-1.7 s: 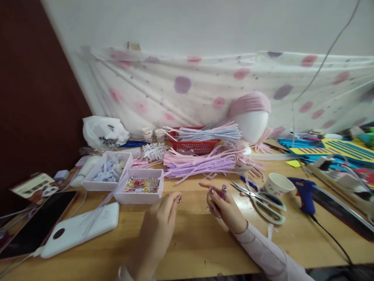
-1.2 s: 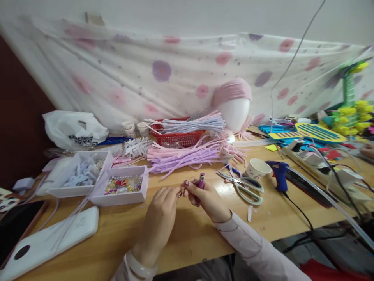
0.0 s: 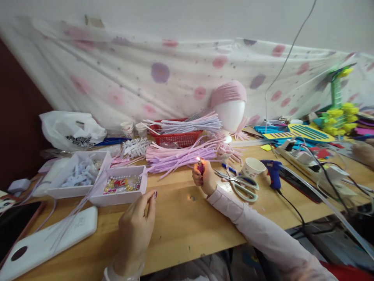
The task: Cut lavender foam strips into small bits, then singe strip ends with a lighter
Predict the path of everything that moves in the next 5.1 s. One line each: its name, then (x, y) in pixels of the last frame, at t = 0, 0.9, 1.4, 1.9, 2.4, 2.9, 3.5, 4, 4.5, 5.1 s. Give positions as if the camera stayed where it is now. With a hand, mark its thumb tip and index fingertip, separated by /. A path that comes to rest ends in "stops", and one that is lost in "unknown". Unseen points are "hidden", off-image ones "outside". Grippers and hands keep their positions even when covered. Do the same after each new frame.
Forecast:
purple lighter: (201, 169) (202, 166) (202, 169) (197, 174) (194, 180) (193, 179) (190, 180) (186, 186) (185, 185) (188, 182)
thin lavender strip: (161, 187) (165, 190) (166, 190) (173, 189) (165, 189) (171, 191) stops
left hand: (153, 198)/(154, 193) (156, 201)/(157, 196) (157, 199)/(158, 195) (165, 198)/(167, 195) (159, 197)/(160, 194) (163, 202)/(165, 201) (165, 203)/(167, 202) stops
right hand: (199, 159)/(200, 172) (201, 157)/(202, 170) (189, 167)/(189, 169) (181, 175)/(183, 178) (193, 168)/(193, 187) (191, 168)/(193, 183) (187, 169)/(190, 185) (182, 174)/(186, 190) (182, 174)/(187, 191) (186, 170)/(188, 184)

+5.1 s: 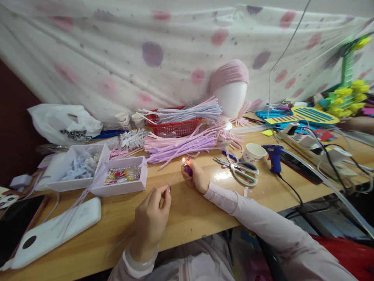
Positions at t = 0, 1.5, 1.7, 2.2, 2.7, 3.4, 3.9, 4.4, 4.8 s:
purple lighter: (188, 170) (189, 172) (193, 166) (194, 164) (195, 164) (198, 163) (203, 158) (206, 154) (190, 173)
right hand: (185, 159)/(188, 173) (171, 178)/(174, 179) (178, 170)/(177, 166) (178, 170)/(182, 171) (178, 172)/(178, 154) (179, 170)/(184, 150) (185, 163)/(189, 147) (207, 142)/(197, 148) (186, 163)/(192, 178)

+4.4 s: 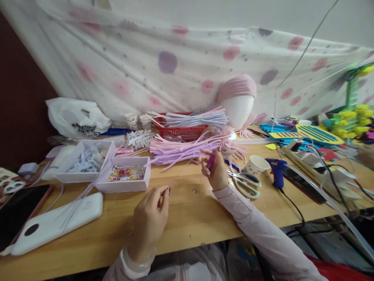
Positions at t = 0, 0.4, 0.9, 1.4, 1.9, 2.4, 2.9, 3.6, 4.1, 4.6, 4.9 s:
purple lighter: (211, 162) (193, 178) (195, 176) (189, 181) (196, 174) (192, 178) (189, 183) (188, 183) (185, 187) (181, 182) (139, 173)
right hand: (213, 150)/(203, 155) (190, 168)/(195, 184) (193, 165)/(195, 182) (185, 171)/(189, 188) (194, 161)/(196, 178) (190, 166)/(192, 183) (184, 173)/(189, 189) (185, 172)/(190, 189) (183, 171)/(183, 192) (179, 172)/(178, 186) (143, 169)/(140, 167)

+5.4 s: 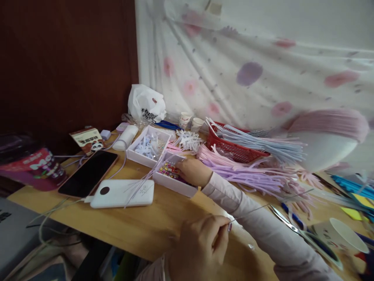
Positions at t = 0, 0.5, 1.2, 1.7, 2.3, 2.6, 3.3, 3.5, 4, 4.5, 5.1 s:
red lighter: (191, 166) (211, 160) (268, 212) (253, 212) (250, 209) (244, 213) (250, 216) (255, 213) (242, 220) (255, 223) (263, 214)
thin lavender strip: (243, 215) (240, 215) (238, 209) (227, 205) (232, 209) (232, 209) (231, 210) (232, 210) (228, 210) (228, 213) (234, 214)
left hand: (224, 229)/(231, 226) (223, 229)/(229, 226) (232, 216)/(231, 214) (219, 214)/(219, 209) (224, 220)/(224, 216) (223, 221)/(224, 216) (222, 220)/(223, 215) (224, 221)/(225, 217) (224, 220)/(223, 215) (228, 218)/(223, 218) (230, 221)/(226, 222)
right hand: (181, 171)/(181, 171) (212, 167)/(215, 174) (245, 207)/(239, 207) (252, 197)/(246, 218) (247, 196)/(243, 213) (242, 200)/(238, 219) (250, 201)/(242, 219) (256, 199)/(246, 217) (244, 206)/(237, 228) (237, 222)/(229, 213) (245, 210)/(238, 209)

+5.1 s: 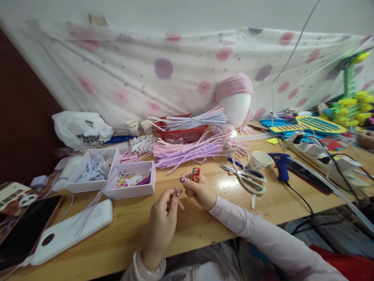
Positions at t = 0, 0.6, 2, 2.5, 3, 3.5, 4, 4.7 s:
red lighter: (196, 175) (200, 172) (195, 179) (190, 183) (199, 171) (192, 184) (189, 183) (198, 175)
left hand: (177, 194)/(180, 196) (173, 195)/(174, 195) (175, 197)/(177, 203) (175, 197)/(176, 203) (176, 198)/(176, 203) (175, 196)/(175, 201) (176, 195)/(178, 202) (149, 178)/(150, 157)
right hand: (182, 179)/(184, 181) (199, 164)/(199, 177) (191, 170)/(192, 184) (187, 177)/(190, 186) (197, 164)/(197, 177) (188, 173)/(191, 189) (176, 188)/(177, 191) (196, 176)/(199, 179)

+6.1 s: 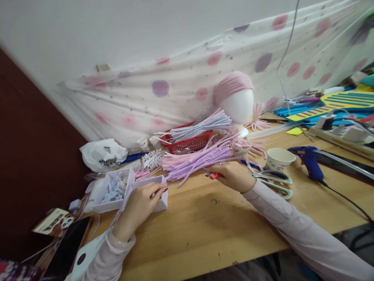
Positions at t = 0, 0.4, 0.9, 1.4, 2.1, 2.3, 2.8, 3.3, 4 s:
red lighter: (215, 176) (216, 176) (218, 174) (228, 157) (225, 163) (225, 163) (226, 163) (226, 162) (245, 151)
thin lavender strip: (186, 180) (187, 180) (185, 174) (187, 169) (196, 160) (197, 161) (200, 164) stops
left hand: (162, 189)/(166, 190) (167, 187)/(167, 191) (164, 183)/(165, 187) (162, 178)/(162, 180) (184, 163)/(187, 165) (185, 164)/(187, 167) (189, 169)/(191, 171) (192, 171)/(193, 173) (192, 171)/(193, 174)
right hand: (216, 173)/(209, 174) (217, 172)/(207, 172) (219, 168)/(209, 168) (217, 160)/(218, 154) (224, 158)/(226, 167) (223, 157)/(225, 167) (224, 155)/(225, 167) (224, 155)/(226, 166) (248, 142)/(241, 154)

